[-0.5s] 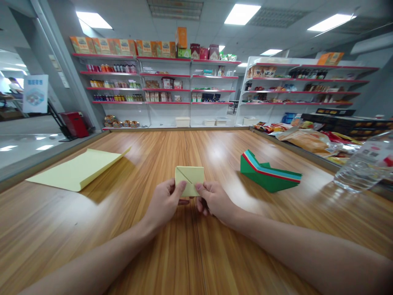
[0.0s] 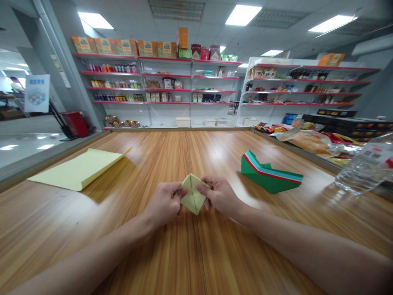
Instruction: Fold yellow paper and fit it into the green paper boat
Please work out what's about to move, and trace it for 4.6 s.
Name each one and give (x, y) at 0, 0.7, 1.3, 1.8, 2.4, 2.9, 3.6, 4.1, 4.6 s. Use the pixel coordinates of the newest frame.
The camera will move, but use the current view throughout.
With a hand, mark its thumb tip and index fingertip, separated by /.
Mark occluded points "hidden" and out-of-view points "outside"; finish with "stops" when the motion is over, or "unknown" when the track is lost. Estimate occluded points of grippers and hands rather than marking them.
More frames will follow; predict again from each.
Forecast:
folded yellow origami paper: (193, 194) (190, 201) (191, 192) (191, 197) (191, 201) (192, 202) (191, 201) (190, 202) (188, 215)
left hand: (186, 190)/(185, 204) (187, 187)/(184, 199) (188, 187)/(191, 176) (186, 190)/(190, 180) (188, 192)/(193, 184) (191, 191)/(192, 185) (190, 189)/(190, 182) (192, 185)/(193, 181) (198, 192)/(202, 191)
right hand: (196, 185)/(196, 191) (192, 195)/(191, 193) (198, 187)/(193, 175) (198, 193)/(192, 181) (199, 193)/(194, 182) (196, 192)/(196, 185) (199, 191)/(200, 185) (195, 188)/(191, 192) (191, 200)/(204, 208)

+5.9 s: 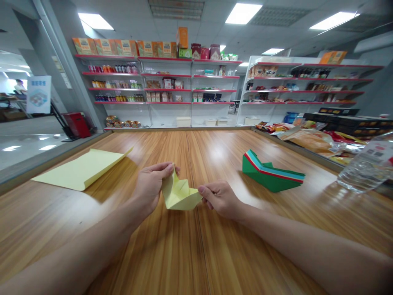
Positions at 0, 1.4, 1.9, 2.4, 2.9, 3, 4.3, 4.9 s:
folded yellow origami paper: (180, 195) (179, 183) (186, 188) (189, 181) (190, 195) (192, 196) (199, 190) (203, 177)
left hand: (176, 165)/(176, 166) (162, 164)/(168, 167) (176, 163)/(177, 169) (192, 179)/(189, 171) (196, 180)/(192, 183) (193, 177)/(192, 183) (197, 187)/(193, 202) (199, 186)/(202, 190)
right hand: (199, 188)/(206, 205) (196, 190)/(202, 203) (184, 208)/(188, 202) (189, 190)/(191, 199) (191, 194)/(204, 213) (192, 194)/(208, 211) (202, 183)/(202, 199) (210, 170)/(208, 175)

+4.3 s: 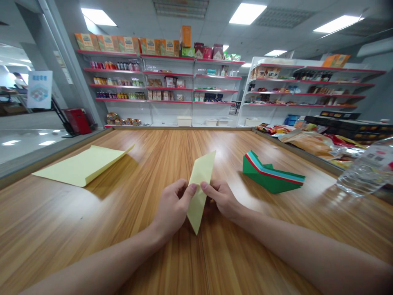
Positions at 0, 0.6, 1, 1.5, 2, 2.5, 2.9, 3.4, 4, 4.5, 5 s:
folded yellow origami paper: (200, 189) (204, 176) (196, 174) (194, 183) (195, 189) (196, 190) (192, 185) (189, 188) (192, 208) stops
left hand: (198, 186)/(193, 201) (200, 185)/(202, 189) (185, 180)/(187, 177) (187, 186)/(190, 187) (187, 190)/(194, 193) (188, 190)/(191, 193) (188, 186)/(185, 184) (190, 175)/(190, 182) (195, 176)/(190, 197) (195, 179)/(191, 200) (200, 186)/(200, 194)
right hand: (203, 182)/(203, 198) (211, 170)/(209, 174) (206, 175)/(208, 156) (204, 182)/(196, 184) (204, 188)/(196, 192) (200, 188)/(198, 193) (201, 186)/(204, 192) (192, 193)/(201, 211) (181, 226)/(195, 244) (191, 199)/(204, 222) (198, 181)/(208, 205)

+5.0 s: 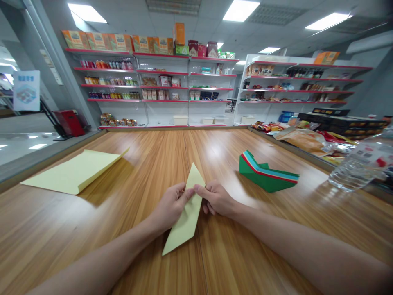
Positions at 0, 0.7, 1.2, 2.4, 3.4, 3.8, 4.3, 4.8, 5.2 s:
folded yellow origami paper: (189, 211) (188, 209) (196, 207) (181, 196) (179, 183) (182, 182) (188, 192) (190, 199) (189, 201)
left hand: (197, 191)/(198, 199) (194, 188)/(192, 200) (196, 180)/(195, 196) (177, 168)/(174, 188) (172, 169)/(175, 184) (178, 172)/(179, 183) (189, 179)/(187, 190) (195, 182)/(191, 194) (198, 185)/(194, 198)
right hand: (195, 186)/(205, 210) (198, 180)/(204, 206) (197, 187)/(206, 212) (180, 199)/(193, 223) (181, 195)/(191, 212) (183, 190)/(193, 210) (193, 176)/(199, 195) (197, 170)/(198, 183) (198, 169)/(196, 178)

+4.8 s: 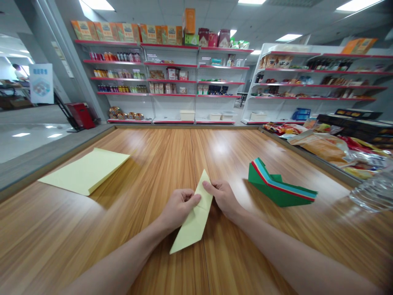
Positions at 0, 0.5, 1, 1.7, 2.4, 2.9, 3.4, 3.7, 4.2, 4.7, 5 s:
folded yellow origami paper: (196, 213) (195, 215) (198, 211) (189, 193) (183, 181) (178, 177) (179, 179) (195, 201) (199, 205) (194, 209) (189, 226)
left hand: (202, 195)/(197, 207) (206, 199)/(200, 211) (200, 192)/(195, 205) (188, 179)/(188, 190) (184, 181)/(184, 182) (181, 178)/(180, 179) (183, 178)/(181, 180) (203, 195)/(204, 199) (200, 187)/(202, 202) (198, 184)/(195, 202) (196, 179)/(193, 203)
right hand: (205, 182)/(204, 194) (205, 181)/(203, 188) (210, 176)/(208, 192) (192, 200)/(200, 221) (192, 198)/(198, 215) (191, 203)/(202, 218) (191, 201)/(203, 217) (205, 184)/(199, 183) (201, 185)/(204, 198) (194, 196)/(200, 216) (189, 215)/(197, 238)

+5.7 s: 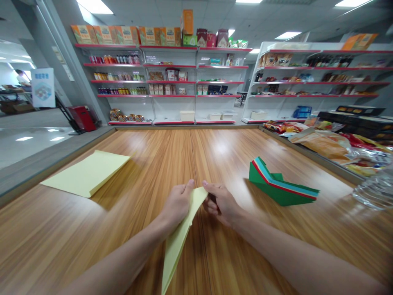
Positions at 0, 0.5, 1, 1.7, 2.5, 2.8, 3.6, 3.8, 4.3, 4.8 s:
folded yellow origami paper: (183, 228) (181, 226) (184, 230) (184, 228) (188, 220) (192, 216) (194, 188) (194, 183) (195, 184) (196, 206)
left hand: (196, 181)/(198, 201) (198, 184)/(196, 203) (199, 183)/(196, 205) (192, 182)/(185, 203) (193, 179)/(188, 201) (195, 180)/(191, 203) (183, 178)/(182, 200) (185, 179)/(186, 202) (189, 180)/(189, 203) (191, 182)/(190, 203)
right hand: (204, 181)/(207, 201) (206, 179)/(211, 203) (198, 190)/(203, 212) (191, 203)/(204, 230) (188, 209)/(201, 239) (192, 204)/(205, 233) (186, 210)/(197, 237) (185, 213)/(197, 241) (184, 233)/(188, 248) (194, 194)/(205, 213)

